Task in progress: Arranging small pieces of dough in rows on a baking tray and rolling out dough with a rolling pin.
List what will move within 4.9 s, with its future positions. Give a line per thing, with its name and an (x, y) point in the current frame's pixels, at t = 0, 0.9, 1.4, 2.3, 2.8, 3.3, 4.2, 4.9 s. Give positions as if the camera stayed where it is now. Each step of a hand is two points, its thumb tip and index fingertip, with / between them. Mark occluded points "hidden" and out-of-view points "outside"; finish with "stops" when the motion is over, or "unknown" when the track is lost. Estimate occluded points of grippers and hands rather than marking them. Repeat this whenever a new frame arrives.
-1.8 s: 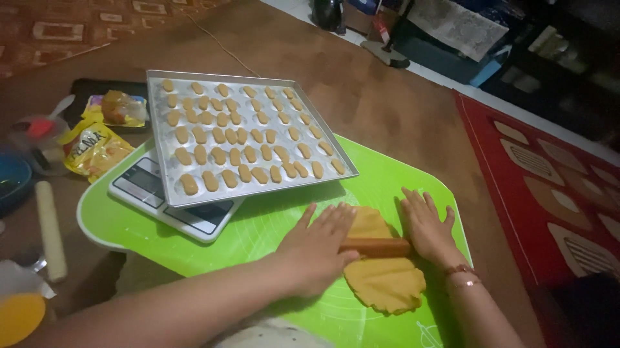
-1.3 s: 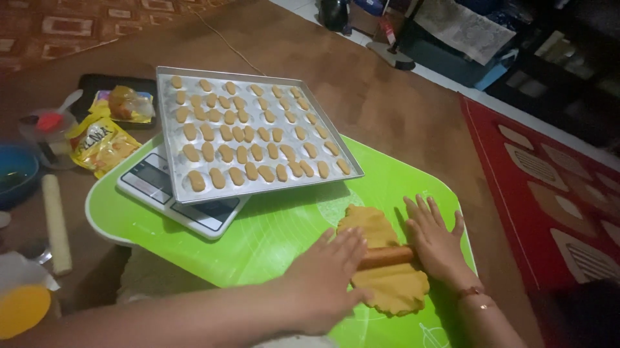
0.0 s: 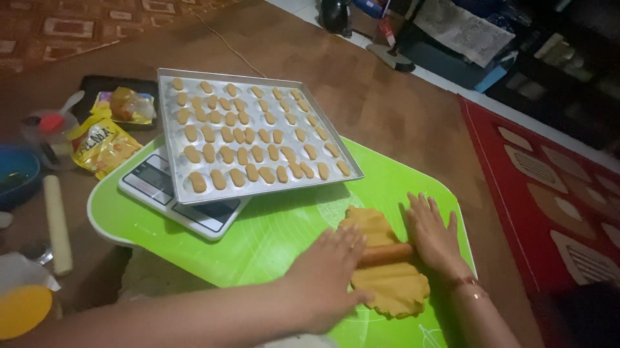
left hand: (370, 290)/(359, 236) (366, 277)/(362, 231) (363, 275)/(360, 238) (351, 237)/(358, 238) (354, 241)/(357, 239) (351, 265)/(353, 252) (378, 258)/(375, 245) (389, 250)/(385, 243)
right hand: (403, 221)/(409, 199) (396, 215)/(400, 199) (395, 227)/(397, 203) (396, 200)/(404, 191) (396, 208)/(399, 193) (415, 241)/(406, 212) (404, 225)/(399, 207) (403, 227)/(399, 208)

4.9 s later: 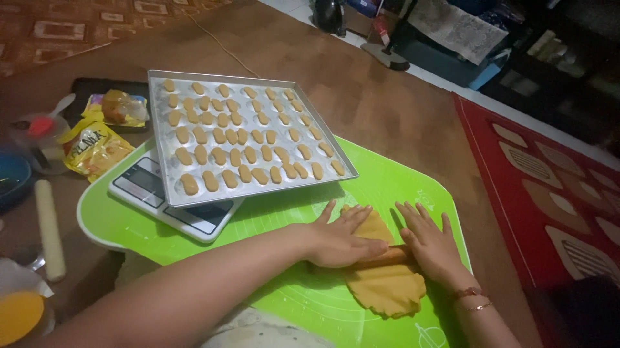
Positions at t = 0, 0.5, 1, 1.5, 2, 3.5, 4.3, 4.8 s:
brown wooden rolling pin: (382, 255) (382, 259) (386, 265) (393, 296) (393, 275) (406, 302) (390, 263) (399, 271)
yellow dough sheet: (382, 270) (386, 274) (385, 282) (389, 280) (389, 281) (396, 281) (391, 257) (392, 261)
left hand: (387, 246)/(383, 241) (379, 269)/(376, 229) (341, 281)/(356, 254) (358, 311)/(378, 262) (369, 260)/(380, 219) (384, 344)/(408, 295) (364, 250)/(370, 215) (359, 255)/(364, 214)
right hand: (401, 225)/(398, 206) (420, 251)/(407, 217) (430, 247)/(418, 236) (436, 259)/(425, 251) (422, 242)/(423, 217) (444, 288)/(425, 254) (415, 230)/(411, 215) outside

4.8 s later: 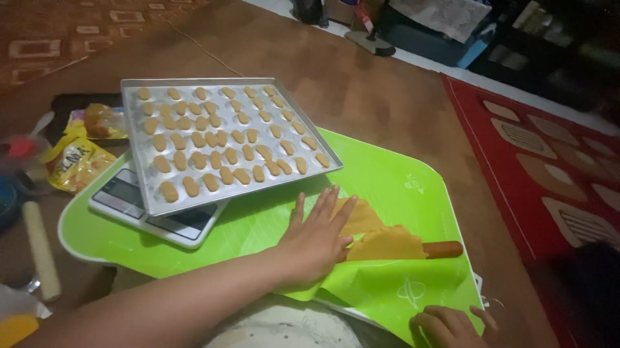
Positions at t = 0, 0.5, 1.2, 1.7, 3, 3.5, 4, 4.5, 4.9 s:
brown wooden rolling pin: (389, 251) (391, 252) (394, 264) (388, 234) (369, 225) (362, 216) (369, 224) (373, 226) (372, 232)
yellow dough sheet: (382, 242) (384, 245) (387, 267) (376, 245) (369, 235) (359, 223) (364, 226) (371, 228) (372, 233)
left hand: (348, 240)/(350, 199) (335, 268)/(333, 253) (341, 291)/(341, 269) (332, 258)/(337, 220) (334, 242)/(325, 233) (313, 245)/(311, 229) (353, 237)/(332, 221) (352, 249)/(335, 223) (352, 234)/(333, 228)
right hand: (418, 338)/(417, 327) outside/(474, 342) (474, 162)/(460, 155) (463, 173)/(435, 175) (426, 200)/(427, 216) (427, 182)/(417, 186) (426, 203)/(416, 207) (438, 205)/(431, 214) (429, 214)/(428, 230)

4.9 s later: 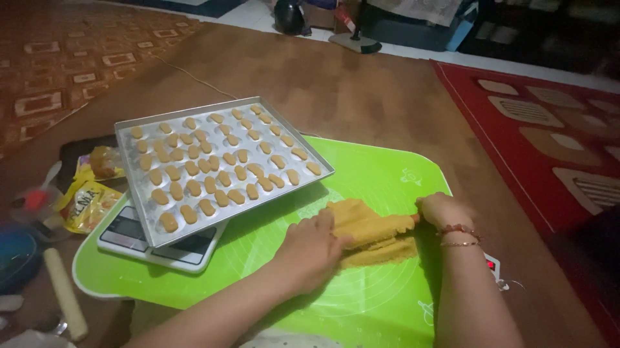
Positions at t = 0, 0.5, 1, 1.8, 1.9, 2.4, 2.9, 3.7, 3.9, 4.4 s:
brown wooden rolling pin: (368, 230) (366, 232) (371, 234) (361, 212) (366, 221) (368, 234) (366, 234) (360, 235) (359, 237) (361, 229)
yellow dough sheet: (368, 231) (363, 231) (367, 234) (361, 216) (362, 225) (366, 233) (365, 233) (367, 240) (362, 242) (365, 245)
left hand: (344, 239)/(326, 235) (330, 251)/(319, 258) (336, 280)/(328, 260) (320, 247)/(327, 223) (327, 252)/(325, 224) (347, 252)/(343, 235) (347, 254)/(355, 238) (337, 257)/(336, 231) (333, 262)/(329, 244) (328, 243)/(318, 230)
right hand: (424, 202)/(426, 217) (425, 199)/(426, 212) (430, 168)/(423, 169) (422, 168)/(417, 171) (416, 183)/(411, 185) (387, 206)/(385, 208) (384, 206)/(380, 221) (386, 215)/(369, 222) (382, 231)/(367, 236) (401, 215)/(386, 219)

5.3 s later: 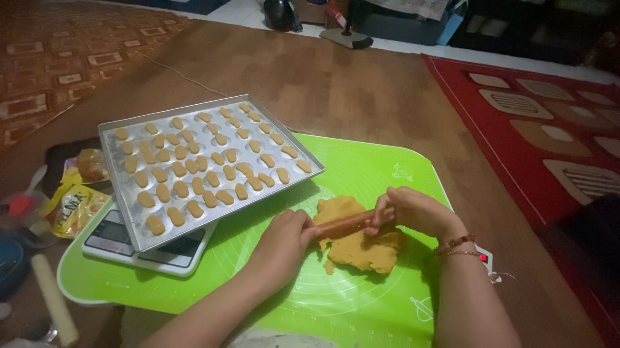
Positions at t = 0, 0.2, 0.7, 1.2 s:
right hand: (388, 190)/(378, 221) (382, 199)/(377, 230) (407, 181)/(393, 222) (361, 241)/(348, 246)

